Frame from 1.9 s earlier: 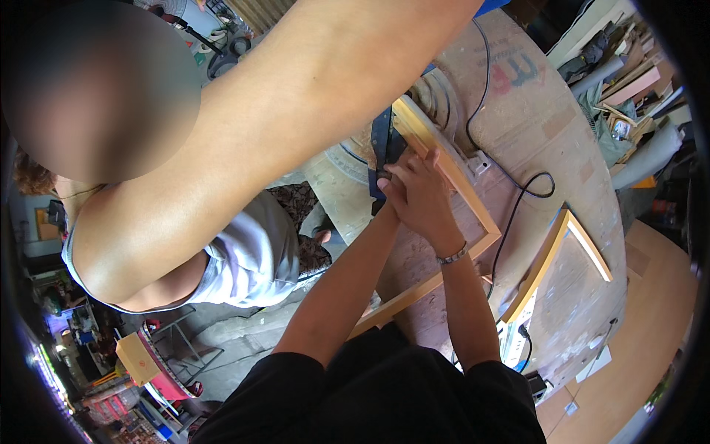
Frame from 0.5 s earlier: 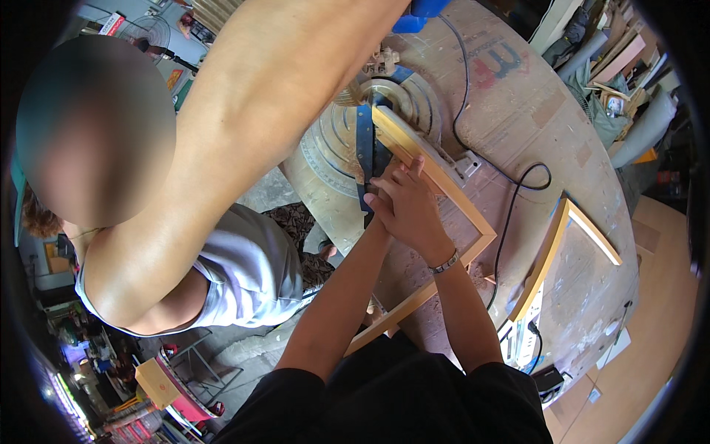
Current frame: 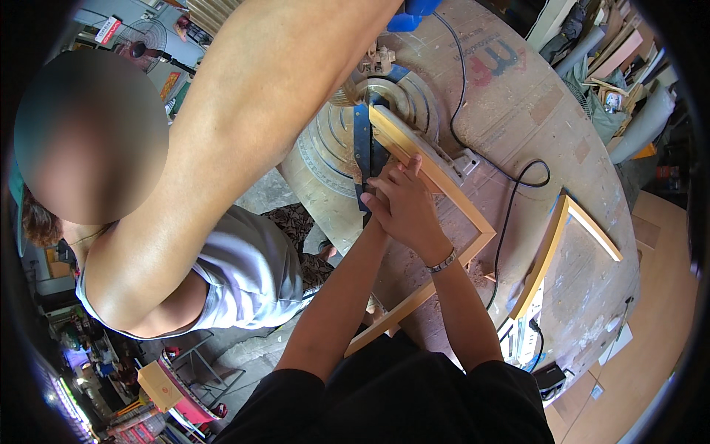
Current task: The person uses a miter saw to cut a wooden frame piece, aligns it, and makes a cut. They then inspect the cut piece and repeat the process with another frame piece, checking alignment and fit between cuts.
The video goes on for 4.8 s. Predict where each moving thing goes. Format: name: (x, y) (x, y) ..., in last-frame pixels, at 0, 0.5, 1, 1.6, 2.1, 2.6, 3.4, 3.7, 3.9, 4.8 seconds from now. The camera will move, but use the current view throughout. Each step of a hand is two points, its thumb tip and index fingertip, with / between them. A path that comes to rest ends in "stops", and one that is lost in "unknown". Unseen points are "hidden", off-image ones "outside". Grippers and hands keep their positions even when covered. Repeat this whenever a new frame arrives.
right hand: (365, 199)/(373, 183) (366, 198)/(374, 182) (362, 198)/(370, 183) (363, 199)/(370, 184) (367, 198)/(375, 183) (392, 74)/(378, 71) (388, 51)/(362, 57) (387, 51)/(365, 56) (388, 52)/(361, 60) (380, 47)/(370, 51)

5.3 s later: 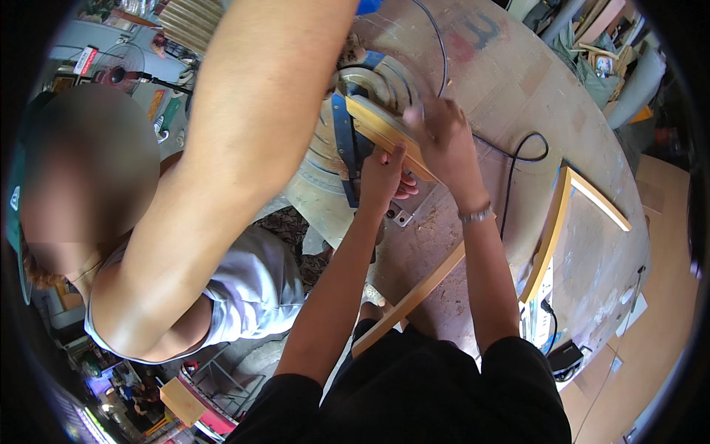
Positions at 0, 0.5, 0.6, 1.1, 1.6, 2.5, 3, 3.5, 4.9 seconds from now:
L-shaped wooden frame piece: (427, 171) (488, 215) (489, 216) (487, 215) (485, 215) (490, 214) (491, 214) (490, 219) (472, 192)
blue miter saw: (368, 6) (368, 6) (368, 6) (368, 6) (368, 6) (368, 6) (368, 6) (368, 6) (320, 70)
left hand: (403, 146)/(405, 168) (399, 140)/(401, 168) (400, 139)/(401, 168) (400, 139)/(400, 170) (398, 138)/(399, 170) (403, 136)/(399, 166) (399, 134)/(390, 163) (392, 141)/(392, 170) (409, 136)/(407, 162)
right hand: (411, 116)/(421, 93) (427, 172)/(414, 146) (429, 171)/(416, 147) (425, 171)/(420, 149) (420, 176)/(419, 154) (429, 173)/(422, 155) (434, 171)/(422, 148) (429, 176)/(418, 153) outside

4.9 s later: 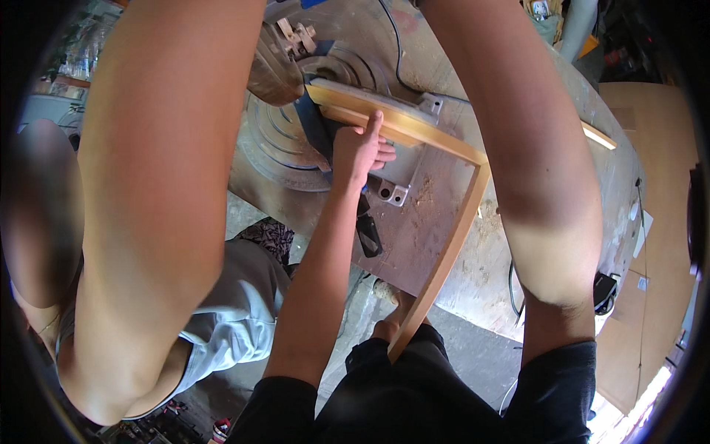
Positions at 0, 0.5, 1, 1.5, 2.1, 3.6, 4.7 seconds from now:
L-shaped wooden frame piece: (460, 149) (465, 154) (468, 156) (468, 211) (463, 227) (464, 223) (461, 146)
blue miter saw: (277, 44) outside (307, 24) (309, 53) (310, 57) (309, 59) (258, 12)
left hand: (381, 109)/(385, 141) (387, 113)/(392, 147) (381, 117)/(387, 150) (380, 126)/(387, 149) (375, 144)/(387, 151) (377, 133)/(389, 148) (377, 105)/(381, 121)
right hand: outside outside outside (377, 21)/(364, 16) (391, 35)/(380, 25) (397, 39)/(387, 25) outside

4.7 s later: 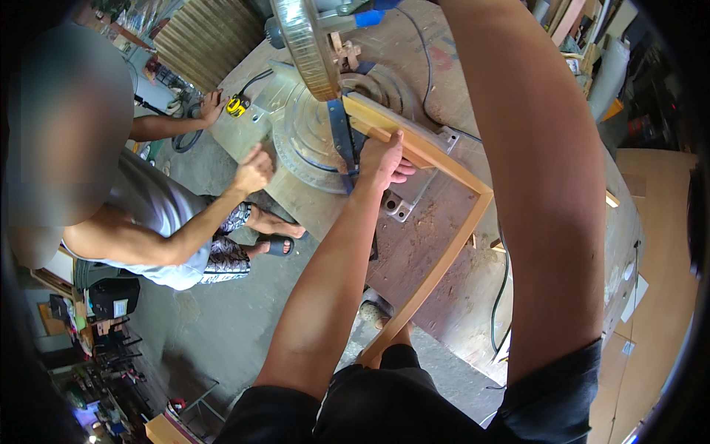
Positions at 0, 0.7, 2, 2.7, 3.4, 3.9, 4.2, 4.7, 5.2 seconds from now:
L-shaped wooden frame piece: (468, 180) (470, 223) (469, 189) (468, 190) (465, 189) (464, 188) (468, 186) stops
blue miter saw: (316, 22) (431, 155) stops
left hand: (400, 129)/(401, 145) (397, 131)/(400, 147) (396, 136)/(402, 147) (394, 143)/(397, 150) (394, 143)/(397, 148) (395, 142)/(397, 146) (396, 138)/(400, 145) (403, 139)/(402, 145) (398, 133)/(401, 142)
right hand: outside (423, 148)/(423, 120) (412, 159)/(410, 147) (412, 157)/(409, 148) (407, 159)/(406, 148) (406, 159)/(407, 147) (408, 158)/(408, 144) stops

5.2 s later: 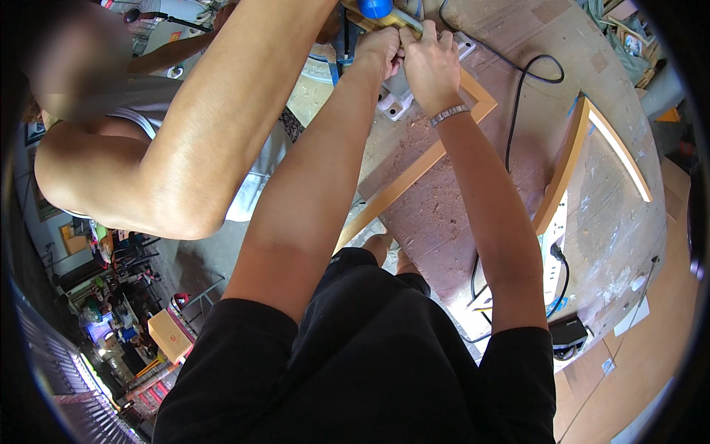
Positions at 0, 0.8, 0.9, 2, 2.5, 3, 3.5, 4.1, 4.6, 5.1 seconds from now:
left hand: (403, 30)/(405, 38) (403, 35)/(404, 41) (403, 35)/(404, 42) (399, 31)/(402, 37) (401, 25)/(403, 35) (400, 5)/(405, 22) outside outside outside (428, 5)/outside
right hand: (409, 49)/(407, 34) (408, 54)/(407, 38) (408, 54)/(407, 38) (405, 53)/(408, 39) (408, 51)/(406, 35) (404, 56)/(408, 39) (408, 51)/(409, 41) (413, 50)/(407, 32) (415, 49)/(411, 33) (420, 54)/(422, 44)

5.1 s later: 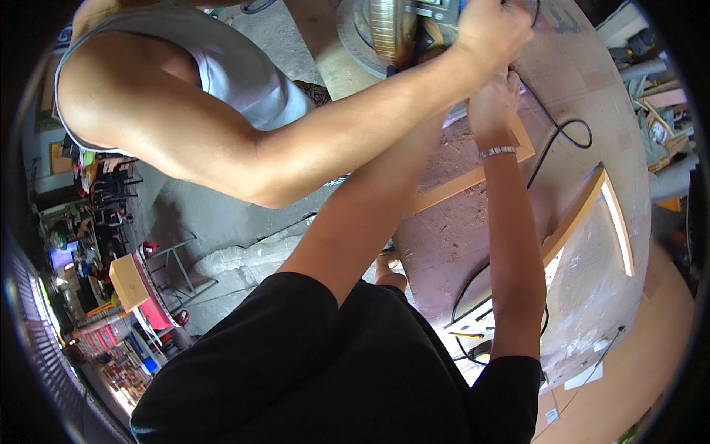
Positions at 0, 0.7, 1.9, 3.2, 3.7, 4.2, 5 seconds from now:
L-shaped wooden frame piece: (521, 139) (519, 140) (561, 215) (591, 428) (478, 358) (467, 283) (497, 381)
L-shaped wooden frame piece: (599, 180) (599, 180) (599, 180) (599, 180) (599, 180) (592, 181) (633, 332)
left hand: (504, 41)/(490, 30) (463, 51)/(456, 64) (497, 66)/(509, 90) (467, 401)/(489, 374) (433, 419)/(504, 345) (461, 275)/(490, 273) (536, 378)/(541, 355)
right hand: (475, 81)/(479, 72) (470, 81)/(472, 62) (544, 227)/(561, 232) (589, 424)/(599, 423) (430, 380)/(465, 371) (551, 213)/(566, 222) (518, 393)/(527, 373)

